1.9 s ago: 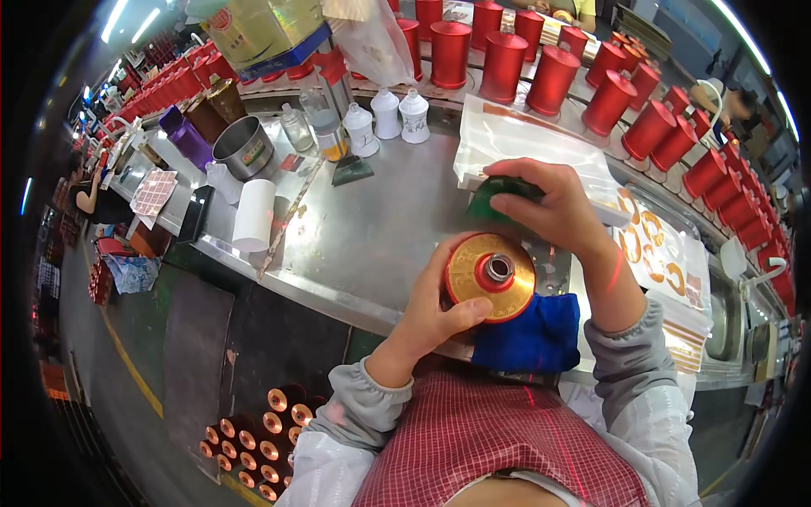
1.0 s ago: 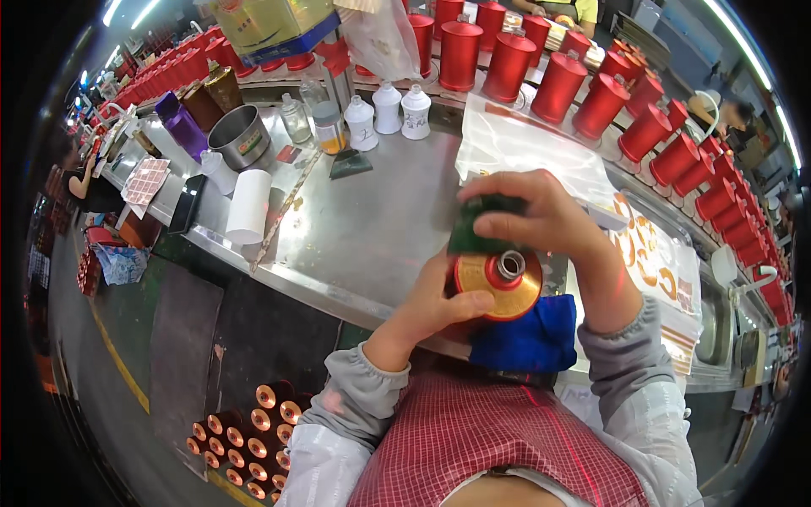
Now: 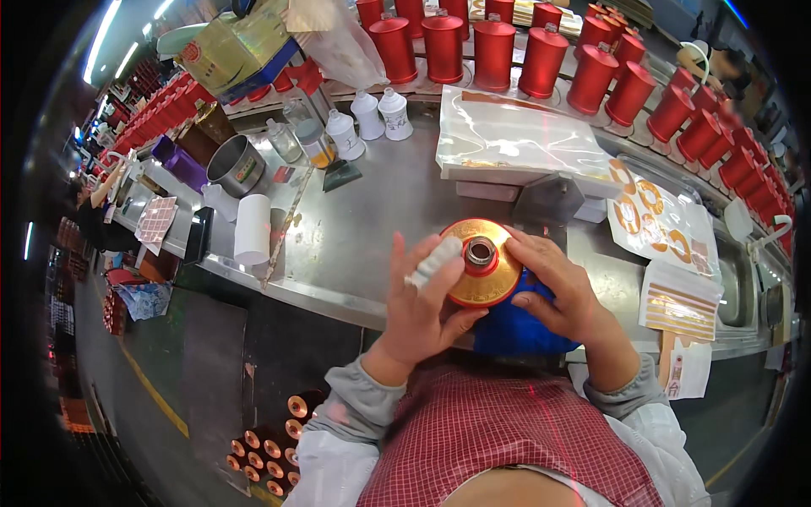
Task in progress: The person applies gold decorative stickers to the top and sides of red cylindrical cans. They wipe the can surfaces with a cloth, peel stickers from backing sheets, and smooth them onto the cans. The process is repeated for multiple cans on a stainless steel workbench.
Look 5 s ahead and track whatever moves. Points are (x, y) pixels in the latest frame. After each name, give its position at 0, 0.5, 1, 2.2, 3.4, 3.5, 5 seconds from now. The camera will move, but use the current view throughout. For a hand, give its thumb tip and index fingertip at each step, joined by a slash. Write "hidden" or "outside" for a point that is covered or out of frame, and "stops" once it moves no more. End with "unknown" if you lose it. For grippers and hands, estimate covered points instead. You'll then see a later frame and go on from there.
red cylindrical bottle: (478, 266) (470, 264) (476, 263) (473, 257) (472, 263) (467, 260) (503, 266)
green plastic scraper: (511, 208) (501, 216) (507, 300) hidden (538, 327) (551, 294) hidden
left hand: (483, 311)/(460, 263) (490, 315)/(427, 215) (499, 307)/(442, 223) (506, 315)/(492, 305) (486, 312)/(446, 223) (483, 306)/(444, 221) (513, 230)/(517, 218)
right hand: (514, 302)/(509, 242) (502, 207)/(503, 184) (526, 310)/(519, 291) (518, 268)/(509, 224) (536, 320)/(538, 295) (545, 314)/(547, 280) (709, 328)/(709, 317)

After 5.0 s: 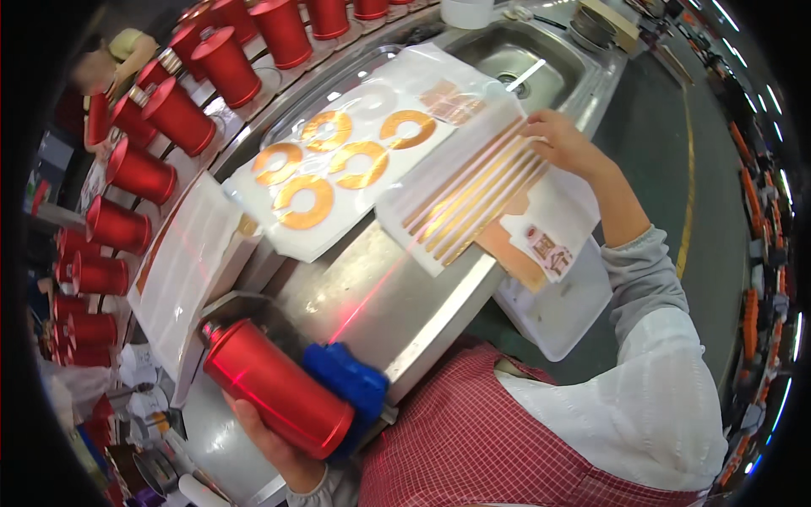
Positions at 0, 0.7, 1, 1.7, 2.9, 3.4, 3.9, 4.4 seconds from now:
red cylindrical bottle: (279, 388) (253, 393) (277, 386) stops
gold Chinese character decal: (549, 251) (546, 246) (548, 245) (550, 244) hidden hidden (554, 301) (541, 291)
white cover paper: (560, 213) (560, 213) (560, 213) (560, 213) (567, 210) (558, 215) (561, 198) (590, 251)
left hand: (230, 404)/(233, 364) (214, 398)/(226, 366) (316, 459)/(260, 428) (534, 316)/(539, 263) (545, 300)/(541, 261) (523, 300)/(522, 303) (541, 309)/(540, 300) (521, 291)/(526, 291)
right hand: (536, 145)/(524, 136) (566, 271)/(560, 258) (569, 266)/(565, 252) (565, 264)/(571, 258) (598, 239)/(604, 235) (564, 286)/(570, 263) (594, 220)/(591, 219) (630, 241)/(625, 242)

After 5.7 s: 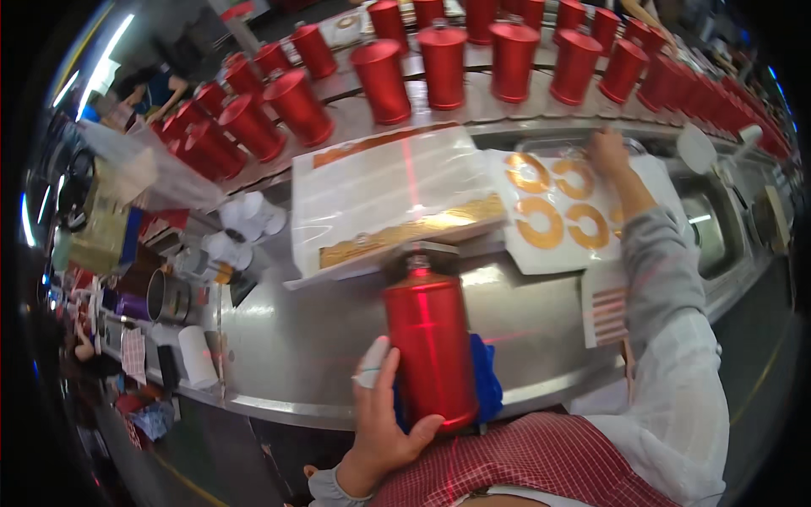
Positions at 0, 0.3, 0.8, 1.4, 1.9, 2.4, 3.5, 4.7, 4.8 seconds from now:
red cylindrical bottle: (432, 349) (437, 349) (433, 348) (433, 350) (430, 350) (431, 348) (430, 379) (433, 372) (435, 364)
green plastic scraper: hidden hidden hidden (466, 280) (469, 279) (473, 297) (486, 358) (483, 352) (483, 347)
gold Chinese character decal: hidden (570, 158) (428, 339) (430, 330) (432, 333) (434, 338) (439, 383) (439, 364) (439, 348)
left hand: (445, 421)/(394, 354) (453, 431)/(396, 353) (415, 377)/(380, 305) (439, 349)/(388, 286) (429, 352)/(387, 289) (420, 332)/(388, 278) (411, 386)/(385, 304) (397, 363)/(386, 298) (394, 341)/(393, 291)
right hand: (589, 149)/(594, 145) (581, 150)/(590, 146) (449, 307)/(459, 295) (434, 290)/(453, 276) (439, 297)/(454, 268) (439, 318)/(449, 264) (459, 384)/(475, 292) (454, 377)/(476, 282) (455, 355)/(475, 273)

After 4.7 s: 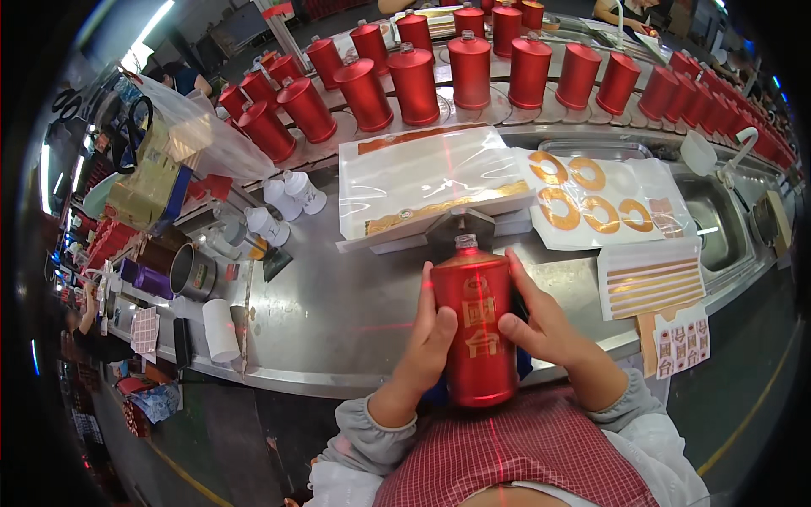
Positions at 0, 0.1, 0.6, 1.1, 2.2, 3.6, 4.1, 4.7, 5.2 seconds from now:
red cylindrical bottle: (475, 327) (475, 322) (473, 307) (473, 306) (473, 305) (477, 306) (475, 310) stops
green plastic scraper: (520, 308) (519, 304) (514, 288) (514, 295) (540, 278) hidden hidden hidden hidden
gold Chinese character decal: (480, 319) (479, 308) (475, 290) (474, 287) (472, 290) (480, 285) (481, 294) (473, 291) (465, 298)
long gold band decal: (416, 136) (416, 136) (416, 136) (416, 136) (416, 136) (431, 132) (428, 136) (470, 120) (711, 202)
left hand: (447, 310)/(429, 265) (443, 294)/(434, 262) (465, 306)/(424, 256) (471, 305)/(428, 255) (482, 384)/(498, 336) (479, 337)/(491, 289) (476, 347)/(488, 304) (469, 328)/(470, 280) (450, 299)/(442, 247)
right hand: (496, 328)/(511, 250) (496, 309)/(508, 245) (496, 304)/(506, 241) (487, 313)/(505, 242) (541, 285)/(543, 271) (511, 124)/(522, 126) (490, 123)/(496, 120) (568, 101)/(566, 105) (741, 199)/(743, 203)

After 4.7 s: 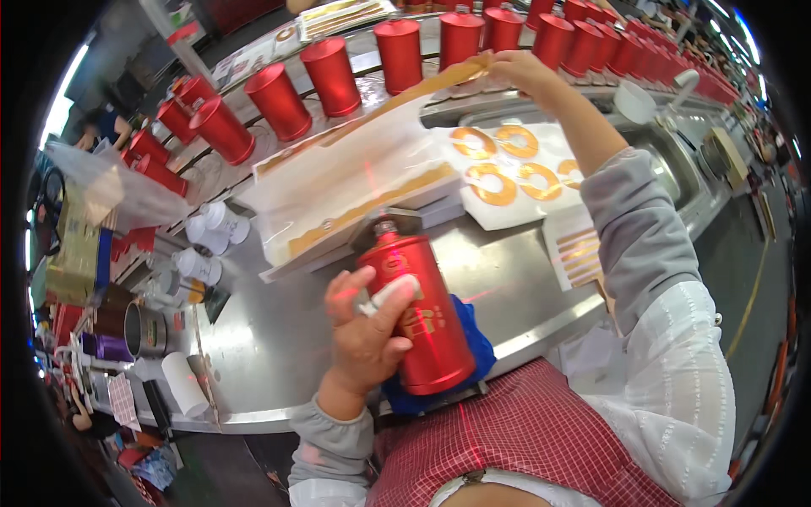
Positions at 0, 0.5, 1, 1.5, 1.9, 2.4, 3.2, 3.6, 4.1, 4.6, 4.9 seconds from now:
long gold band decal: (387, 108) (656, 150) (656, 142) (656, 127) (380, 133) (483, 325) (479, 326) (480, 327) (477, 325) (479, 319) (478, 330)
left hand: (416, 340)/(408, 286) (388, 313)/(371, 255) (402, 308)/(384, 256) (411, 341)/(401, 287) (359, 303)/(358, 203) (398, 360)/(399, 364) (404, 356)/(399, 360) (405, 355)/(397, 360) (396, 352)/(382, 347) (421, 390)/(386, 357) (434, 386)/(406, 353)
right hand: (489, 70)/(488, 75) (690, 144)/(692, 147) (656, 200)/(655, 198) (678, 97)/(683, 100) outside (581, 279)/(582, 283) (555, 290)/(560, 289) (552, 291)/(562, 291) (547, 292)/(554, 290) (549, 293)/(557, 291) (563, 292)/(566, 290)

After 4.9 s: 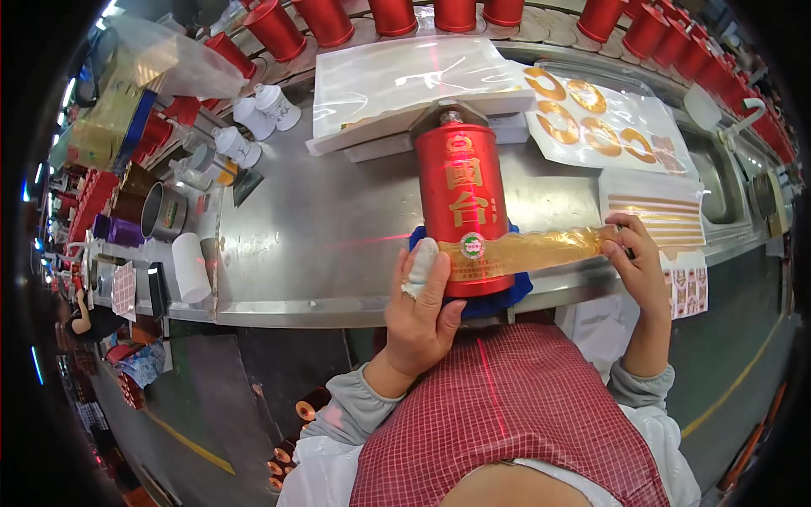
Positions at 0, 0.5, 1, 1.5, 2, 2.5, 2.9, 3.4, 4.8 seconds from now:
gold Chinese character decal: (465, 181) (466, 182) (435, 192) (430, 191) (428, 189) (464, 184) (463, 184) (460, 185) (468, 183)
long gold band decal: (520, 252) (525, 247) (523, 248) (522, 253) (503, 254) (492, 257) (473, 261) stops
left hand: (462, 301)/(442, 254) (489, 295)/(485, 245) (471, 296)/(456, 245) (450, 287)/(436, 241) (464, 297)/(418, 238) (441, 264)/(419, 202) (458, 254)/(418, 196) (452, 253)/(418, 197) (438, 254)/(419, 195)
right hand: (605, 246)/(608, 247) (588, 248)/(596, 251) (581, 251)/(585, 256) (608, 252)/(607, 261) (587, 243)/(592, 250) (558, 227)/(557, 190) (489, 265)/(502, 192) (490, 263)/(501, 191) (501, 250)/(501, 189)

